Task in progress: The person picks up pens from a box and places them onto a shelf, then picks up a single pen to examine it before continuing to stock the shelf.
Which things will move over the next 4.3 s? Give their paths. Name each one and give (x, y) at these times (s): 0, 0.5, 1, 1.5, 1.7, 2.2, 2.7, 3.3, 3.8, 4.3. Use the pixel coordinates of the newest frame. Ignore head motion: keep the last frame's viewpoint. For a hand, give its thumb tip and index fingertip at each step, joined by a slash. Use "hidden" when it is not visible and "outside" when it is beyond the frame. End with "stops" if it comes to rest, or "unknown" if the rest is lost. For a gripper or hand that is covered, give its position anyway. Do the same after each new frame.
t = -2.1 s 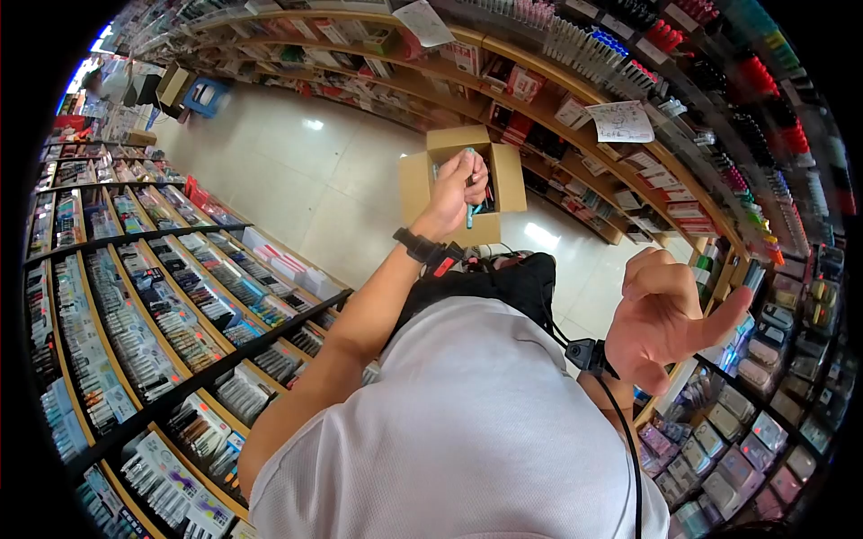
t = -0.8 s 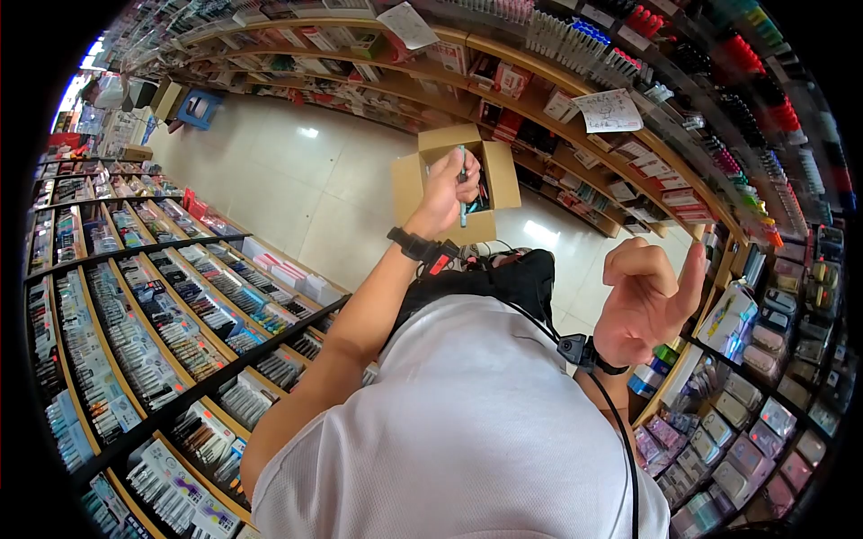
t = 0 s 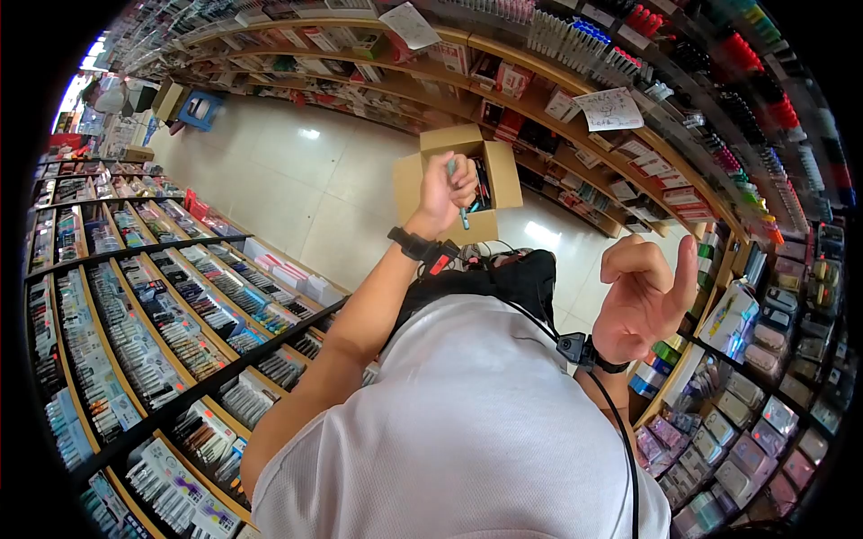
teal pen: (458, 194) (465, 190) (458, 184) hidden hidden hidden hidden (727, 259) (720, 259) (711, 260)
left hand: (448, 147)/(453, 175) (465, 148)/(470, 173) (458, 154)/(454, 182) (468, 226)/(462, 220) (476, 270)/(480, 250) (547, 258)/(554, 233) (698, 254)/(689, 255) (738, 259)/(724, 259) (725, 259)/(704, 268) (720, 251)/(707, 262)
right hand: (641, 368)/(692, 223) (635, 380)/(686, 232) (627, 283)/(625, 173) (502, 234)/(507, 203) (479, 258)/(479, 229) (537, 264)/(536, 245) (686, 273)/(691, 258) (705, 274)/(709, 261) (693, 276)/(695, 255) (690, 276)/(692, 253)

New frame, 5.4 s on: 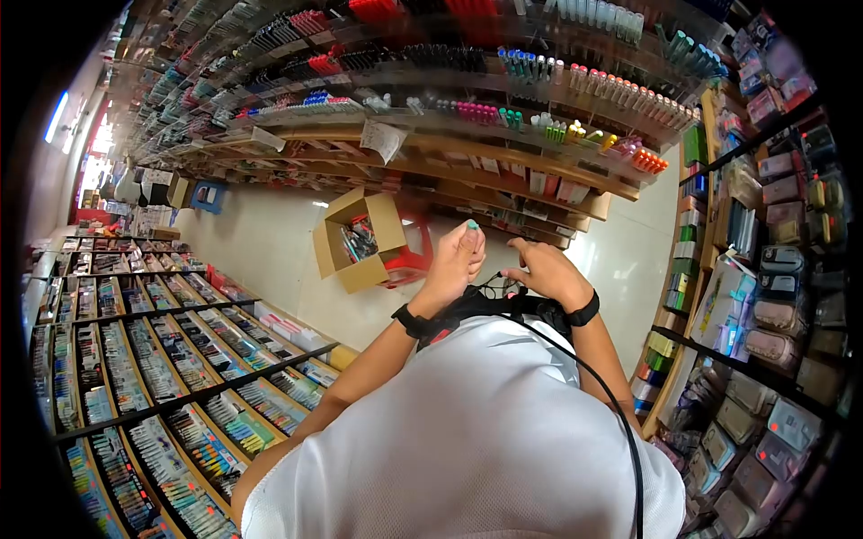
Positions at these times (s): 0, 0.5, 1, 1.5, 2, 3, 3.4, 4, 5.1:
teal pen: (469, 243) (462, 263) (472, 251) (468, 270) (476, 261) (462, 267) (464, 272) (466, 267) (457, 273)
left hand: (472, 224)/(475, 249) (468, 236)/(464, 264) (475, 230)/(477, 255) (472, 238)/(469, 266) (478, 224)/(482, 246) (455, 222)/(464, 251) (464, 229)/(470, 258) (460, 229)/(468, 253) (445, 237)/(459, 256)

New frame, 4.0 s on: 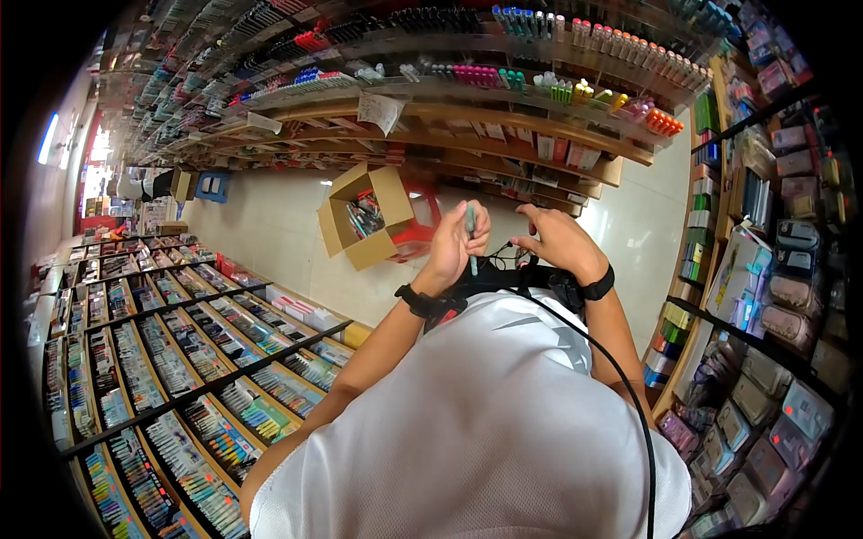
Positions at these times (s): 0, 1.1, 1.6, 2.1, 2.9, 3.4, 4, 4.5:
left hand: (464, 198)/(473, 224) (449, 207)/(465, 227) (465, 196)/(474, 221) (457, 192)/(471, 222) (475, 202)/(485, 209) (488, 204)/(511, 214) (492, 207)/(499, 230) (471, 196)/(480, 223)

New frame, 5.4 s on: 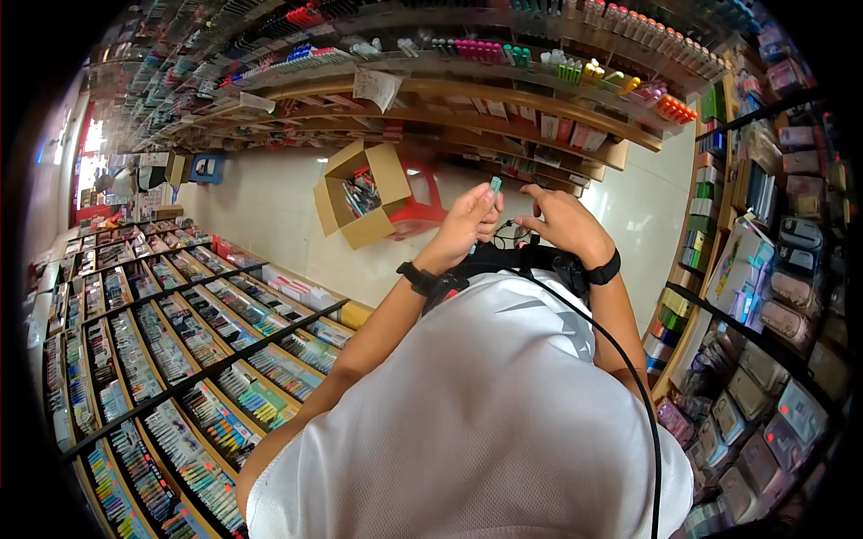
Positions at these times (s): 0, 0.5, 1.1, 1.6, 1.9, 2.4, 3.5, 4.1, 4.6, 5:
teal pen: (485, 212) (478, 209) (477, 208) (477, 209) (480, 210) (480, 211) (481, 214) (474, 220) (468, 224) (477, 221)
left hand: (492, 189)/(497, 204) (485, 181)/(492, 197) (478, 178)/(491, 195) (477, 180)/(488, 197) (481, 184)/(492, 200) (481, 186)/(493, 201) (482, 184)/(493, 202) (480, 177)/(477, 213) (475, 182)/(470, 214) (480, 183)/(488, 204)
right hand: (520, 218)/(526, 190) (522, 217)/(528, 190) (519, 218)/(527, 190) (519, 218)/(527, 190) (520, 219)/(528, 191) (517, 206)/(519, 172) (506, 210)/(496, 169) (503, 224)/(490, 178) (509, 213)/(506, 173) (510, 211)/(508, 176)

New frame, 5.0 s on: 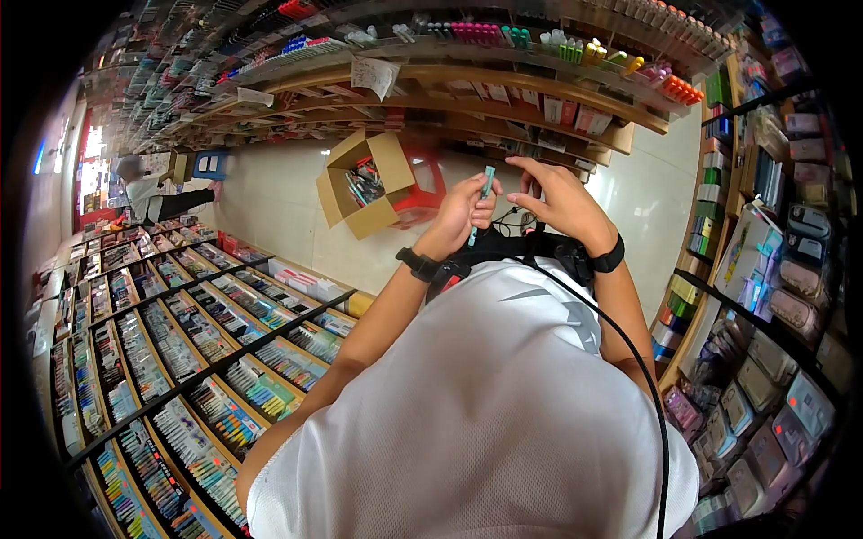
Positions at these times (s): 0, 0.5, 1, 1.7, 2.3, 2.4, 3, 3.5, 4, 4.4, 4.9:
teal pen: (480, 206) (480, 199) (472, 206) (481, 204) (510, 211) hidden hidden hidden hidden hidden hidden
left hand: (482, 167)/(492, 189) (489, 172)/(493, 189) (475, 163)/(476, 197) (481, 169)/(488, 190) (523, 210)/(521, 204) (528, 222)/(527, 212) (527, 227)/(532, 214) (518, 214)/(527, 203) (526, 216)/(529, 215) (538, 232)/(538, 199) (539, 221)/(536, 208)
right hand: (514, 195)/(511, 159) (516, 193)/(515, 160) (516, 194)/(517, 162) (515, 197)/(515, 165) (509, 185)/(511, 147) (499, 195)/(496, 152) (475, 225)/(482, 186) (499, 192)/(498, 173) (506, 185)/(496, 169) (499, 199)/(489, 176) (481, 212)/(481, 180)

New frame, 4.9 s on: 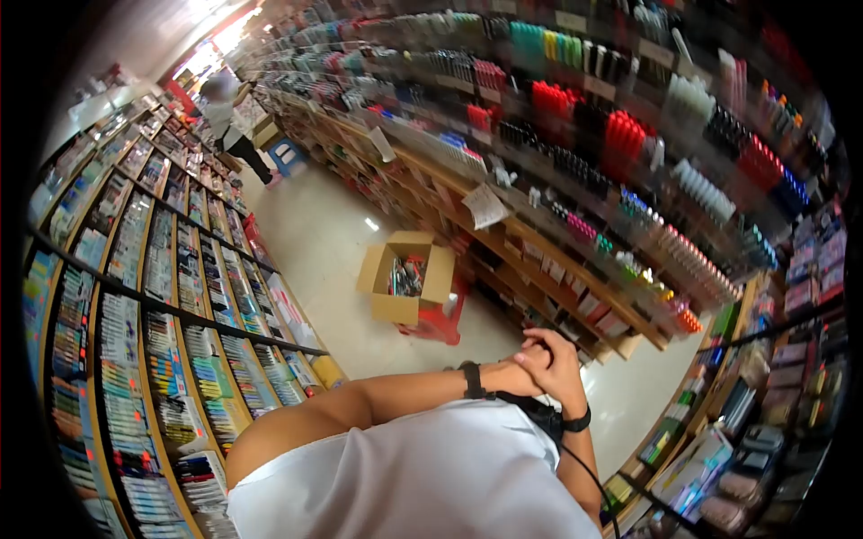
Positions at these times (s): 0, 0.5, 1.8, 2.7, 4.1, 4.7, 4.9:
teal pen: hidden hidden (549, 318) hidden (487, 253) (494, 256) (503, 262)
left hand: (545, 381)/(547, 371) (545, 369)/(556, 357) (551, 316)/(547, 330) (547, 323)/(532, 339) (464, 278)/(471, 261) (457, 260)/(459, 271) (464, 268)/(463, 277)
right hand: (518, 354)/(529, 332) (537, 336)/(541, 325) (576, 324)/(559, 317) (559, 325)/(550, 320) (507, 246)/(518, 225) (521, 251)/(527, 236) (531, 255)/(536, 243)

